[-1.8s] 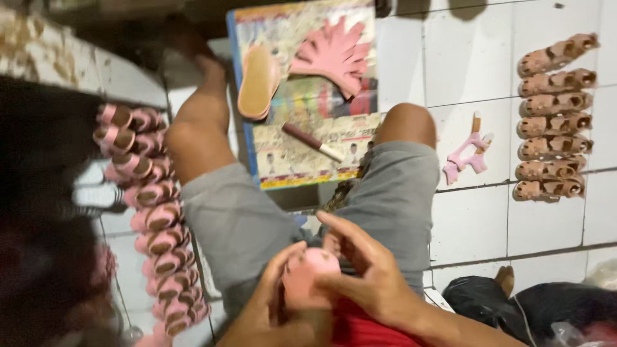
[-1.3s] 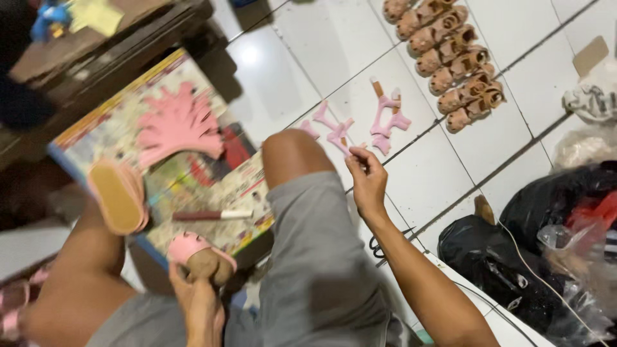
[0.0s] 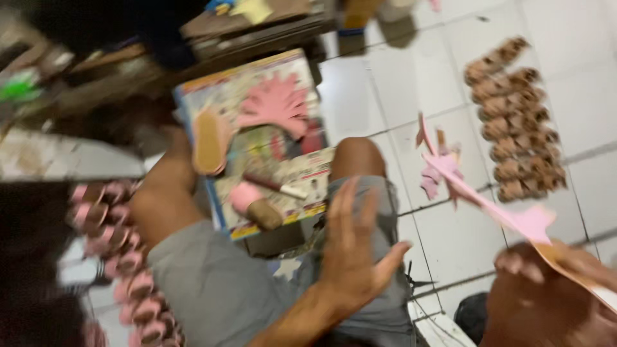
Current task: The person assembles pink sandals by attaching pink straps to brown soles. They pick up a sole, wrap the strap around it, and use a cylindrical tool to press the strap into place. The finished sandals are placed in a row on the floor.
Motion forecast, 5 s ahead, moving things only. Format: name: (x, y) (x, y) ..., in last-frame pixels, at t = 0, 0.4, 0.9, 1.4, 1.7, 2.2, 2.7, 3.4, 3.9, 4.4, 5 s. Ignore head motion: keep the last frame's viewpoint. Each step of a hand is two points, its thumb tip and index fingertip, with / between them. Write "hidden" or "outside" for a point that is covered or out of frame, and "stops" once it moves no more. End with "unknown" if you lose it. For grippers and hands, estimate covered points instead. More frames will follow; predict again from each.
pink sandal on a brown shoe last: (255, 205) (255, 205) (255, 205) (255, 205) (255, 205) (255, 205) (255, 205) (259, 198) (270, 225) (278, 230) (262, 251)
pink heel strap: (525, 222) (550, 196) (360, 207) (316, 225) (312, 246) (305, 257) (314, 231) (317, 230) (288, 237) (301, 239) (285, 251)
pink heel strap: (445, 172) (430, 252) (412, 268) stops
left hand: (399, 244)/(373, 193) (391, 283)/(384, 277) (346, 225)/(354, 207) (279, 219)/(290, 218) (304, 264)/(312, 268) (300, 276)/(306, 281) (305, 250)/(317, 239) (269, 194)/(238, 189) (259, 245)/(257, 210) (262, 251)/(262, 216) (270, 278)/(265, 239)
right hand: (603, 280)/(564, 262) outside (425, 204)/(414, 199) (371, 216)/(363, 214) (350, 252)/(348, 217) (325, 262)/(328, 217) (319, 263)/(319, 248) (330, 242)/(334, 235) (298, 261)/(302, 235) (306, 257)/(307, 223) (293, 286)/(294, 253)

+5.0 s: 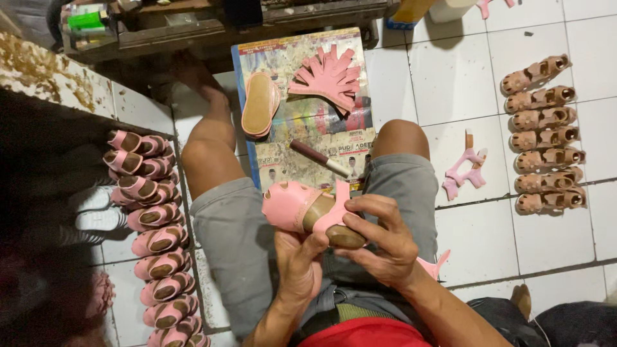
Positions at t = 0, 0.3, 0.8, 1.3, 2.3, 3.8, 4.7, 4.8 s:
pink sandal on a brown shoe last: (310, 213) (309, 212) (307, 221) (304, 227) (307, 173) (222, 230) (231, 252) (232, 250)
pink heel strap: (336, 214) (332, 210) (328, 218) (326, 224) (330, 191) (225, 231) (234, 239) (235, 237)
left hand: (323, 236)/(314, 201) (317, 226)/(308, 199) (308, 226)/(305, 210) (314, 244)/(303, 215) (326, 208)/(310, 194) (224, 229)/(220, 222) (236, 275)/(216, 255) (237, 274)/(220, 266)
right hand: (337, 250)/(347, 216) (336, 248)/(344, 210) (332, 251)/(337, 216) (338, 257)/(339, 226) (353, 190)/(344, 180) (221, 221)/(219, 208) (236, 271)/(231, 232) (236, 273)/(234, 233)

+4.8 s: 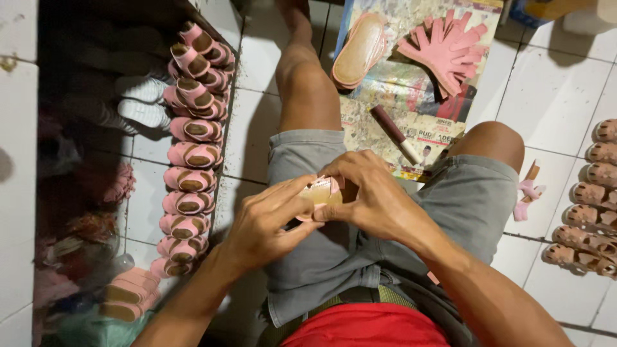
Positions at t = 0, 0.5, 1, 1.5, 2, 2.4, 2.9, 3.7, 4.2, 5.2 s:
pink sandal on a brown shoe last: (323, 196) (324, 202) (352, 188) (343, 166) (366, 185) (372, 194) (322, 176) (320, 183) (328, 189) (373, 147)
pink heel strap: (328, 183) (323, 212) (335, 214) (343, 162) (360, 204) (350, 213) (316, 184) (318, 191) (321, 192) (358, 169)
left hand: (319, 221)/(308, 207) (316, 226)/(305, 216) (324, 225)/(309, 213) (305, 204)/(351, 179) (318, 203)/(367, 204) (334, 222)/(322, 208) (311, 192)/(299, 181) (315, 201)/(303, 192) (321, 200)/(322, 172) (361, 190)/(356, 133)
right hand: (317, 219)/(322, 178) (319, 183)/(321, 174) (393, 146)/(347, 134) (325, 129)/(318, 141) (360, 157)/(365, 154) (383, 207)/(376, 150) (322, 161)/(315, 148) (332, 202)/(320, 188) (315, 184)/(309, 161) (388, 178)/(367, 145)

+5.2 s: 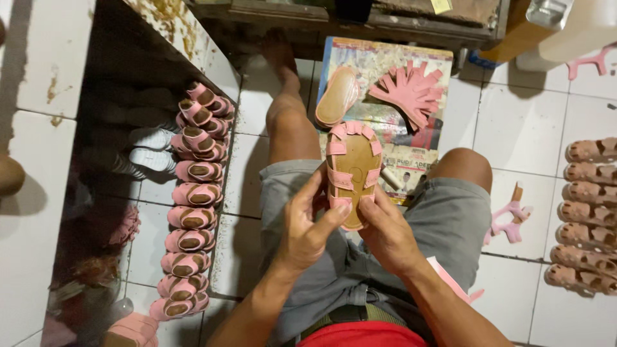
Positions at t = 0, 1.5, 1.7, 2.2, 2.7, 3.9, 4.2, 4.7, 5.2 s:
pink sandal on a brown shoe last: (353, 173) (360, 272) (364, 280) (363, 272) (293, 178) (306, 170) (309, 171) (304, 173) (297, 175)
pink heel strap: (341, 193) (354, 290) (357, 301) (367, 296) (295, 199) (302, 199) (305, 203) (301, 197) (292, 196)
maroon and white cylindrical tool: (390, 177) (390, 177) (390, 177) (390, 177) (358, 135) (319, 175) (303, 179) (310, 184) (312, 184)
left hand: (343, 209)/(337, 163) (345, 245)/(359, 249) (358, 254)/(365, 255) (354, 276)/(362, 243) (287, 156)/(287, 139) (307, 144)/(309, 135) (307, 148)/(312, 141) (293, 147)/(307, 147) (286, 148)/(301, 146)
right hand: (368, 199)/(349, 173) (374, 244)/(352, 232) (380, 260)/(363, 242) (387, 224)/(372, 212) (364, 146)/(358, 133) (346, 197)/(335, 177) (338, 207)/(329, 188) (332, 207)/(323, 186) (333, 205)/(324, 185)

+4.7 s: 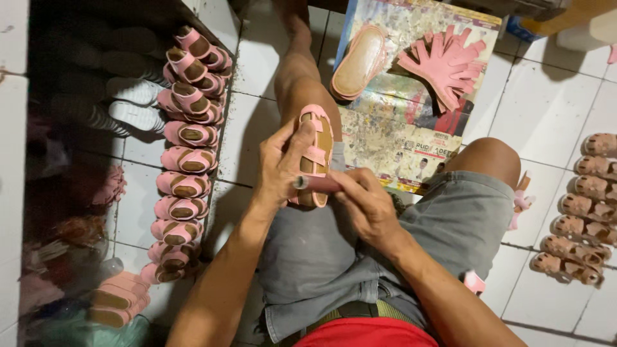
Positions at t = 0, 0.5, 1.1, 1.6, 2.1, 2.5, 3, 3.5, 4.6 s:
pink sandal on a brown shoe last: (314, 156) (306, 158) (317, 158) (312, 160) (321, 168) (322, 172) (323, 175) (324, 143) (315, 145)
pink heel strap: (308, 183) (299, 182) (316, 181) (306, 182) (311, 199) (311, 204) (312, 204) hidden hidden
maroon and white cylindrical tool: (330, 184) (336, 185) (370, 154) (317, 156) (383, 152) (382, 159) (354, 159) (382, 142) (361, 153)
left hand: (305, 125)/(319, 124) (297, 126)/(313, 122) (313, 128)/(325, 126) (293, 121)/(318, 128) (340, 182)/(335, 124) (342, 185)/(343, 134) (334, 188)/(343, 139) (334, 178)/(340, 115) (329, 174)/(335, 119)
right hand: (341, 195)/(335, 172) (343, 194)/(336, 172) (375, 171)/(373, 146) (344, 172)/(341, 150) (384, 164)/(385, 138) (378, 168)/(377, 144) (358, 169)/(357, 147) (382, 159)/(382, 134) (363, 161)/(359, 139)

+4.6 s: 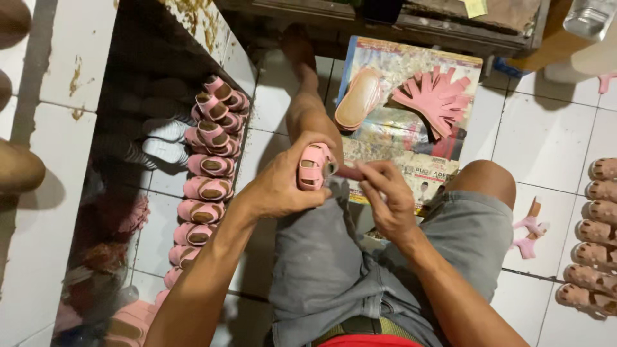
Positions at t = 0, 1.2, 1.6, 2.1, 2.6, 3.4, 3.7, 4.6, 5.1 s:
pink sandal on a brown shoe last: (313, 168) (327, 187) (327, 186) (374, 215) (330, 192) (339, 196) (334, 202) (316, 178) (313, 176)
pink heel strap: hidden hidden hidden (347, 178) (322, 161) (326, 168) (321, 168) (308, 153) (307, 151)
maroon and white cylindrical tool: (354, 174) (376, 186) (368, 193) (366, 156) (393, 173) (345, 240) (378, 227) (351, 201) (354, 187)
left hand: (327, 193)/(330, 146) (336, 203)/(343, 157) (335, 205)/(341, 158) (393, 249)/(390, 189) (311, 165)/(332, 158) (324, 169)/(337, 169) (321, 168)/(338, 167) (311, 154)/(294, 137) (302, 150)/(294, 135)
right hand: (358, 183)/(352, 163) (375, 194)/(373, 173) (370, 200)/(367, 178) (349, 198)/(345, 180) (411, 174)/(386, 162) (381, 235)/(373, 219) (385, 231)/(380, 209) (360, 206)/(351, 187) (358, 198)/(351, 179)

